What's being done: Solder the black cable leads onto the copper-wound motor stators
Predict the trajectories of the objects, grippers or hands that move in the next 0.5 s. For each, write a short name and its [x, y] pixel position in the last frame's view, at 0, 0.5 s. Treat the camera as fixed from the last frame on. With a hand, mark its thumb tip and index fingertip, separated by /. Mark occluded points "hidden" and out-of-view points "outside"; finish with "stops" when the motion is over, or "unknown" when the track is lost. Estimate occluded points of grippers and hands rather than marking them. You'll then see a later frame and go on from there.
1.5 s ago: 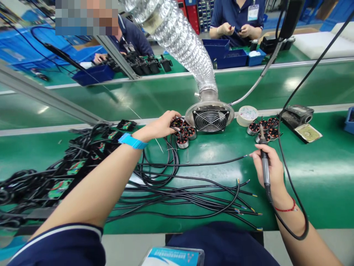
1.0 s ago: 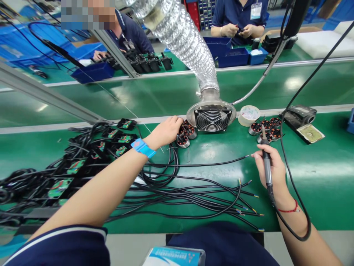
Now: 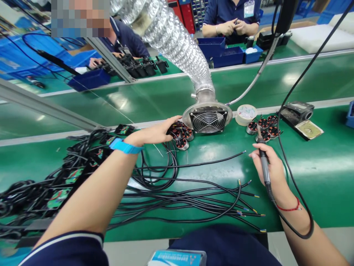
left hand: [172, 136]/[182, 118] [186, 134]/[187, 128]

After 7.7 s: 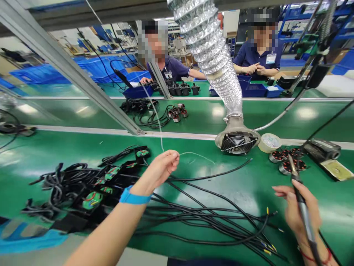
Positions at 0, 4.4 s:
thin silver solder wire: [160, 133] [169, 116]
left hand: [182, 155]/[177, 158] [160, 168]/[170, 160]

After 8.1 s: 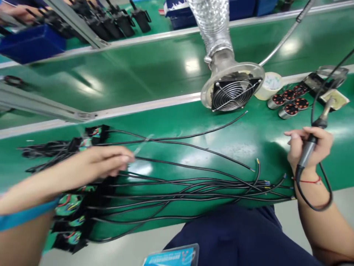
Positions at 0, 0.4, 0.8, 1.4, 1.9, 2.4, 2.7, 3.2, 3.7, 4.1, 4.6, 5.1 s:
soldering iron: [311, 144] [319, 145] [317, 150] [301, 152] [263, 156] [294, 116] [282, 119] [287, 130] [291, 132] [274, 133] [277, 136] [268, 136]
copper-wound motor stator: [289, 110] [289, 110] [289, 110] [289, 110] [289, 110] [285, 112] [275, 126] [266, 132] [248, 137] [247, 136] [246, 140] [246, 141]
black cable with leads: [177, 137] [177, 137] [171, 146] [182, 149] [180, 149] [175, 150] [171, 149] [168, 148] stops
black cable with leads: [180, 144] [174, 142] [169, 146] [176, 149] [173, 149] [165, 149] [162, 147] stops
black cable with leads: [180, 165] [169, 152] [161, 156] [176, 156] [174, 156] [168, 157] [162, 156] stops
left hand: [147, 162]/[147, 165] [210, 152]/[209, 152] [211, 157]/[210, 150] [230, 154]/[227, 161] [238, 162]/[236, 165] [229, 149]/[226, 150] [236, 151]/[234, 156] [233, 141]/[230, 144] [244, 140]/[236, 148] [241, 141]/[238, 147] [236, 144]/[233, 149] [235, 143]/[234, 148]
right hand: [292, 135]/[302, 130] [297, 138]/[307, 132] [292, 142]/[306, 135] [277, 149]/[287, 137] [256, 156]/[246, 153] [292, 120]/[283, 114] [278, 122]/[274, 116] [273, 139]/[273, 122] [270, 134]/[277, 123] [255, 133]/[258, 121] [256, 136]/[262, 122] [248, 135]/[250, 123]

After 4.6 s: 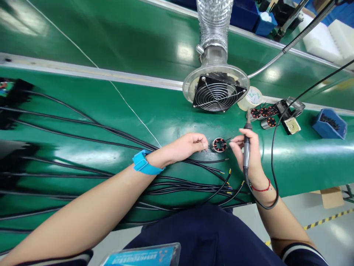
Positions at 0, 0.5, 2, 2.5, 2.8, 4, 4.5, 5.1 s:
soldering iron: [247, 146] [239, 145] [254, 153] [253, 153] [253, 154] [238, 156] [257, 168] [254, 174]
copper-wound motor stator: [219, 145] [219, 145] [228, 142] stops
black cable with leads: [124, 136] [126, 135] [137, 140] [137, 140] [140, 139] [147, 138] [144, 141] [148, 144]
left hand: [208, 146]/[205, 151] [208, 146]/[207, 150] [213, 152]/[214, 155] [213, 155]/[214, 158] [216, 160]/[211, 162] [221, 156]/[214, 159] [215, 144]/[212, 146] [215, 141]/[211, 143]
right hand: [229, 143]/[237, 131] [222, 140]/[227, 129] [231, 151]/[244, 135] [229, 152]/[241, 136] [230, 155]/[239, 139] [218, 156]/[228, 140] [243, 162]/[246, 152] [240, 166]/[240, 162]

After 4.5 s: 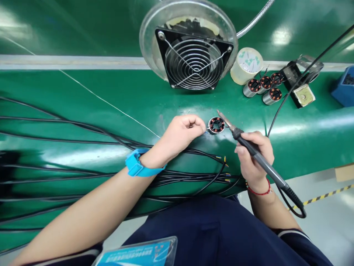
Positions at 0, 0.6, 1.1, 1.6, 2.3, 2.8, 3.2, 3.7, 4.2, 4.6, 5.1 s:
soldering iron: [256, 154] [251, 161] [250, 156] [235, 136] [229, 127] [231, 128] [231, 127] [239, 129] [219, 135] [253, 149] [252, 174]
copper-wound motor stator: [216, 126] [216, 126] [216, 126] [215, 126] [214, 125] [214, 125] [214, 125] [216, 125] [206, 130] stops
black cable with leads: [111, 135] [118, 138] [120, 138] [122, 139] [114, 140] [108, 138] [115, 139] [114, 139] [118, 140] [123, 142] [131, 143]
right hand: [238, 148]/[241, 136] [234, 153]/[234, 148] [233, 150]/[235, 139] [219, 132]/[216, 115] [217, 128]/[211, 112] [213, 132]/[214, 113] [216, 129]/[218, 110] [224, 129]/[227, 108] [209, 132]/[203, 116] [233, 140]/[234, 120] [233, 165]/[238, 161]

